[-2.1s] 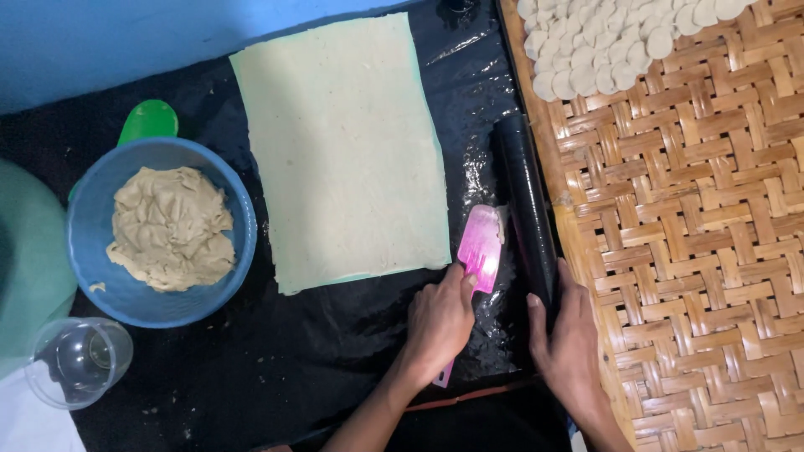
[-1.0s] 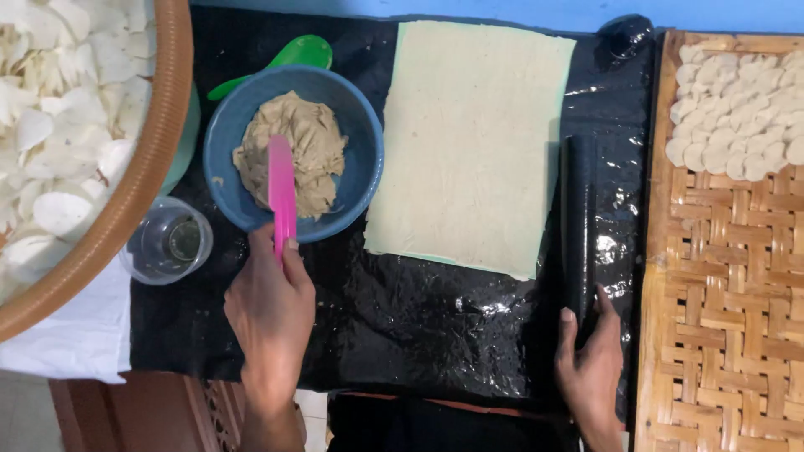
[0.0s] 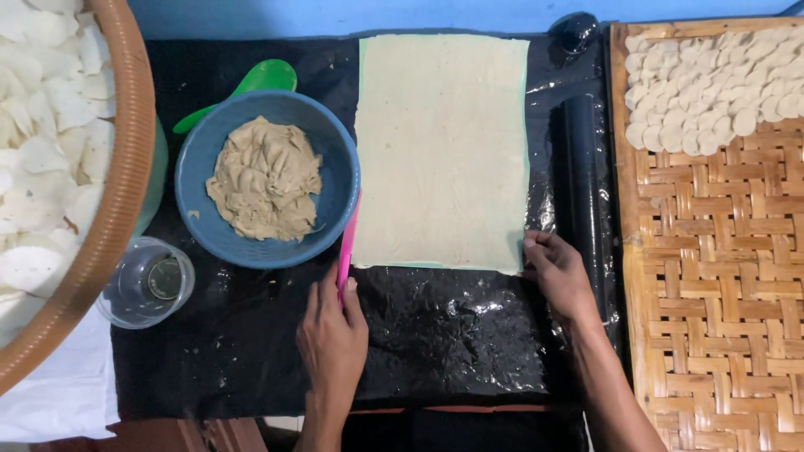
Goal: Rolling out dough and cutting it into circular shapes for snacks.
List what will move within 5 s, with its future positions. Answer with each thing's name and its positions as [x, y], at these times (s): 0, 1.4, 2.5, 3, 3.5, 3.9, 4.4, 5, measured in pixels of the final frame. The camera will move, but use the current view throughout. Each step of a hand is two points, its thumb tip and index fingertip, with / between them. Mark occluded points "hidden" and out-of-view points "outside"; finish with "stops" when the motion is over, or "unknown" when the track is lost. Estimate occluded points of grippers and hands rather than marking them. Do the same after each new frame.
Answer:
pink spatula: [345, 257] [378, 143] stops
dough sheet on green mat: [442, 153] [497, 236] [504, 261] stops
small black round cutter: [574, 34] [574, 34] [461, 164] [426, 162] [426, 164] [449, 149] [457, 159] [453, 158]
left hand: [352, 283]/[340, 263] [413, 126]/[413, 105] [399, 149]/[408, 137] [395, 160]/[405, 145] [397, 165]/[406, 150] [393, 160]/[404, 145] [399, 154]/[403, 148] [401, 152]/[401, 151]
right hand: [529, 242]/[524, 235] [601, 292]/[607, 288] [447, 175]/[479, 148] [420, 177]/[432, 145] [412, 177]/[428, 152] [430, 166]/[452, 145] [447, 173]/[472, 144] [441, 164]/[469, 140]

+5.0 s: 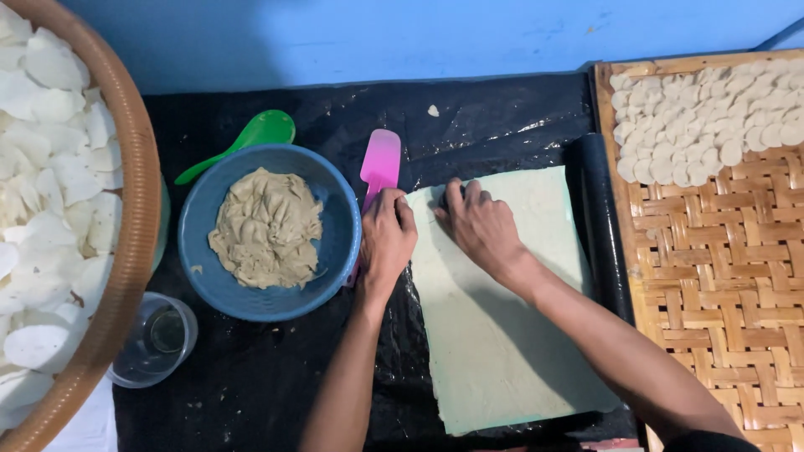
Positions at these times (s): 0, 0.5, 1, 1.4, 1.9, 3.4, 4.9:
small black round cutter: [450, 198] [487, 187] [480, 192] [477, 196] [525, 191] [566, 190] [591, 208]
right hand: [440, 206]/[465, 182] [476, 200]/[506, 176] [464, 203]/[491, 183] [468, 200]/[495, 180] [510, 205]/[541, 180] [554, 191]/[584, 179] [587, 203]/[605, 199]

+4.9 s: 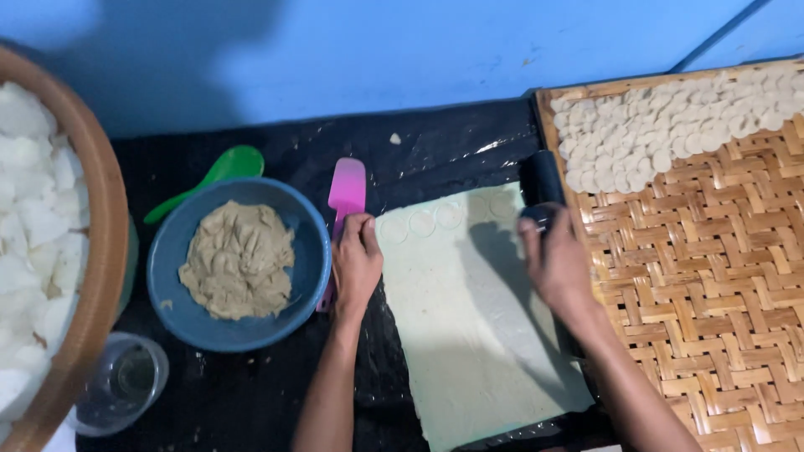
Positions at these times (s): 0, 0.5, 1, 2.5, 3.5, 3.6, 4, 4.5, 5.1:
small black round cutter: [540, 220] [388, 253] [387, 254] [449, 240] [451, 233] [476, 231] [472, 236] [469, 234] [500, 232]
right hand: [535, 216]/[552, 211] [382, 271]/[398, 246] [378, 265]/[400, 240] [433, 251]/[457, 230] [440, 246]/[461, 238] [459, 241]/[484, 222] [456, 243]/[483, 221] [456, 238]/[483, 226] [490, 239]/[513, 219]

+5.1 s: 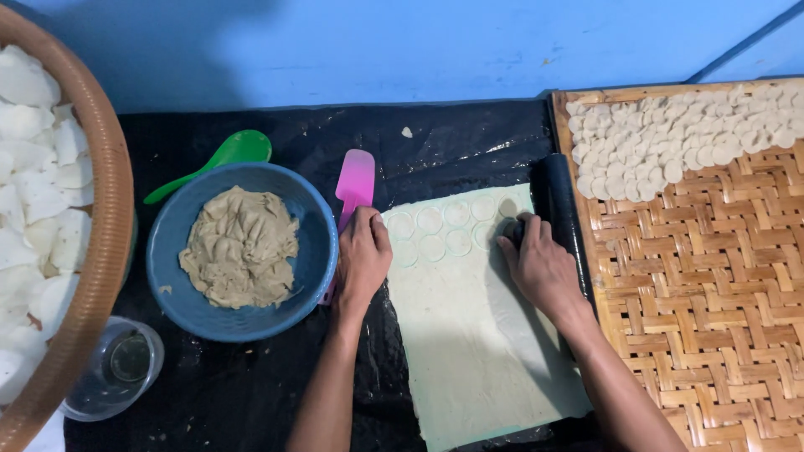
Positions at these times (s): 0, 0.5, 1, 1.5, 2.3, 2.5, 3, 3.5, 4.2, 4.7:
small black round cutter: [513, 231] [507, 227] [509, 229] [412, 280] [400, 278] [398, 275] [435, 272] [428, 270] [457, 261] [449, 258]
right hand: [502, 238]/[526, 219] [494, 235]/[518, 218] [497, 236]/[519, 221] [401, 294]/[425, 266] [390, 295]/[409, 266] [392, 285]/[411, 259] [422, 284]/[446, 256] [416, 286]/[435, 261] [445, 275]/[469, 247] [439, 275]/[458, 253]

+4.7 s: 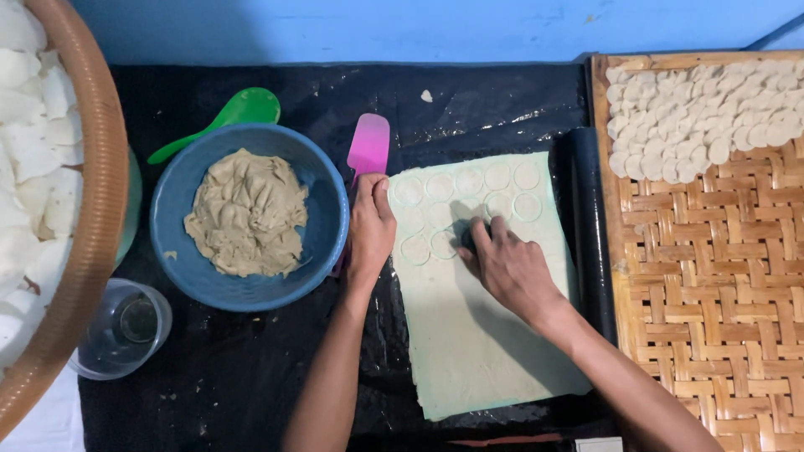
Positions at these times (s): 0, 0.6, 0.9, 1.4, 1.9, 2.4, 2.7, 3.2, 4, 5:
dough sheet on green mat: [484, 281] [484, 281] [484, 281] [484, 281] [484, 281] [484, 281] [484, 281] [484, 297] [483, 259] [482, 258]
small black round cutter: [470, 236] [516, 239] [504, 234] [507, 236] [542, 237] [538, 238] [536, 240] [547, 413] [519, 348] [410, 251]
left hand: [384, 183]/[384, 184] [386, 185]/[386, 184] [387, 185]/[385, 183] [387, 183]/[387, 181] [390, 183]/[389, 185] [392, 185]/[390, 185] [390, 186]/[390, 186] [385, 186]/[384, 185] [394, 178]/[380, 148] [388, 176]/[387, 166]
right hand: [459, 252]/[480, 231] [503, 247]/[532, 226] [488, 244]/[521, 227] [497, 245]/[522, 226] [527, 242]/[556, 229] [527, 242]/[555, 235] [525, 242]/[552, 235] [547, 417]/[551, 396] [509, 355]/[528, 342] [398, 260]/[422, 236]

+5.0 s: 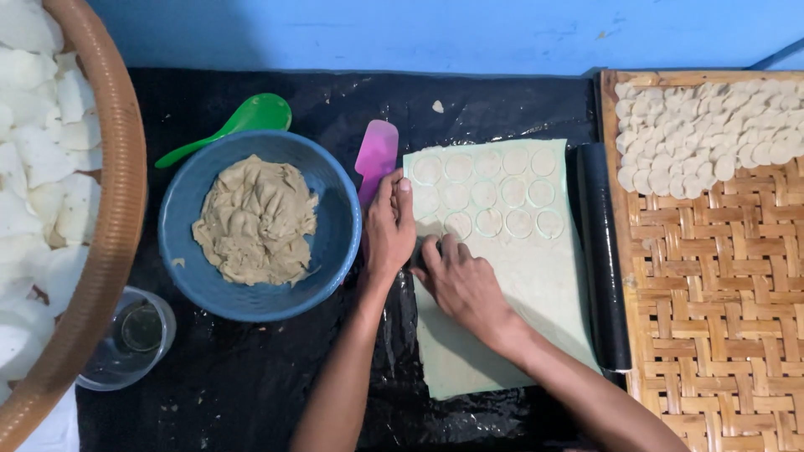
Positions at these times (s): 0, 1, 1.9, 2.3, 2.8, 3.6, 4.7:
small black round cutter: [426, 256] [462, 250] [469, 248] [497, 253] [489, 251] [537, 258] [548, 263]
left hand: [408, 181]/[406, 171] [405, 182]/[406, 179] [406, 181]/[407, 182] stops
right hand: [413, 265]/[438, 242] [445, 263]/[471, 240] [456, 260]/[479, 241] [484, 262]/[511, 241] [476, 265]/[501, 246] [527, 261]/[555, 245] [537, 264]/[558, 248]

